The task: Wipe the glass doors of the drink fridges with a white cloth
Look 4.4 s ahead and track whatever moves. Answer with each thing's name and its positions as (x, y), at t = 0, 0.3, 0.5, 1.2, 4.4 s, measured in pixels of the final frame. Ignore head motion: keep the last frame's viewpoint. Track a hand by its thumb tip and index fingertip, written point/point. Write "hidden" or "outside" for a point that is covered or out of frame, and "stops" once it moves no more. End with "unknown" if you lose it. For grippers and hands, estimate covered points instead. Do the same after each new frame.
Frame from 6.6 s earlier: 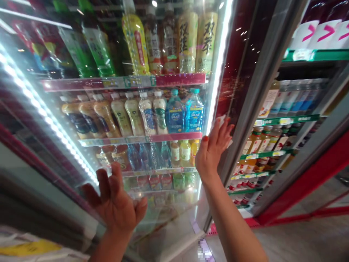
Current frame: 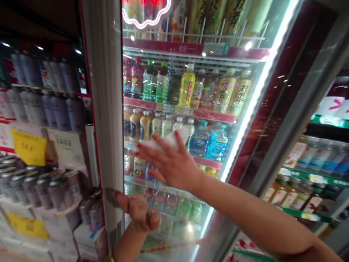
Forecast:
white cloth: (170, 141) (190, 124) (161, 170) (241, 161) (197, 192)
right hand: (156, 169)/(144, 154) (160, 152)/(152, 132) (149, 188)/(135, 178) (220, 171)/(235, 158) (186, 202)/(189, 186)

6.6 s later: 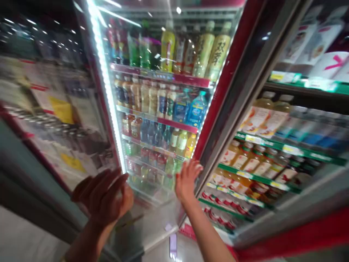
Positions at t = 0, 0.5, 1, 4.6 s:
white cloth: (192, 167) (188, 180) (162, 188) hidden
glass fridge door with yellow sticker: (136, 127) (122, 127) (119, 136) (131, 176)
left hand: (128, 181)/(128, 179) (127, 222)/(138, 208) (137, 220)/(146, 214) unknown
right hand: (177, 173)/(182, 162) (167, 193)/(168, 184) (148, 207)/(146, 189) unknown

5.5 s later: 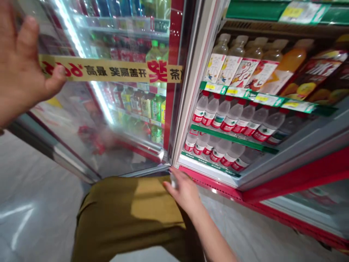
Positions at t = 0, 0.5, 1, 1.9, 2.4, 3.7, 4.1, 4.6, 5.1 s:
white cloth: (173, 180) (176, 140) (179, 81) (160, 59) (126, 70) (61, 64) (156, 71) (174, 118) (159, 131)
glass fridge door with yellow sticker: hidden hidden hidden (82, 29) (93, 36) (87, 34) (85, 34) (89, 49) (94, 53)

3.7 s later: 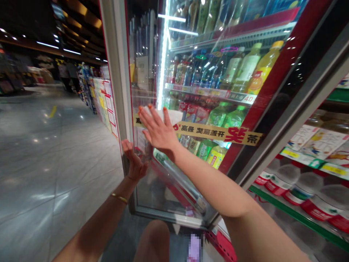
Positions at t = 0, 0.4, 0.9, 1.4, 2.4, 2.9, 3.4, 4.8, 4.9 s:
white cloth: (167, 119) (242, 136) (238, 176) (212, 181) (194, 161) (168, 154) (165, 154) (173, 117) (162, 93)
glass fridge door with yellow sticker: (188, 102) (185, 100) (184, 109) (186, 111) (185, 96) (195, 88) (195, 90) (202, 86) (202, 86)
left hand: (147, 161)/(128, 144) (159, 158)/(159, 145) (160, 156)/(159, 143) (162, 157)/(159, 143) (162, 154)/(161, 141) (147, 160)/(130, 145) (152, 159)/(143, 142) (187, 126)/(193, 110) (183, 105)/(182, 85)
right hand: (147, 138)/(138, 122) (203, 145)/(208, 128) (208, 175)/(216, 162) (198, 185)/(199, 172) (179, 174)/(174, 163) (158, 172)/(150, 163) (158, 167)/(150, 153) (222, 144)/(234, 130) (222, 143)/(235, 129)

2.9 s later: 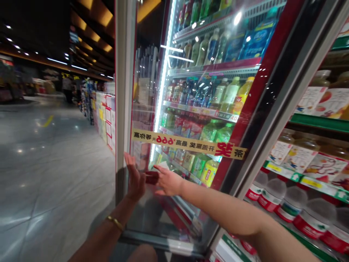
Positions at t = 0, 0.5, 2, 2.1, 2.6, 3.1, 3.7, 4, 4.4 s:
white cloth: (162, 168) (160, 167) (168, 133) (160, 113) (172, 115) (181, 138) (156, 147) (151, 164) (157, 176)
glass fridge door with yellow sticker: (188, 109) (188, 111) (194, 108) (194, 108) (188, 130) (189, 137) (193, 119) (193, 116) (193, 119)
left hand: (142, 173)/(127, 158) (146, 173)/(139, 156) (181, 141)/(186, 127) (178, 123)/(178, 107) (190, 124)/(179, 106) (191, 162)/(188, 147) (172, 152)/(169, 139) (167, 171)/(166, 161) (168, 180)/(168, 171)
right hand: (152, 186)/(145, 177) (152, 182)/(145, 166) (213, 159)/(222, 146) (213, 158)/(222, 146) (213, 158)/(218, 142) (214, 158)/(218, 140) (213, 158)/(222, 144) stops

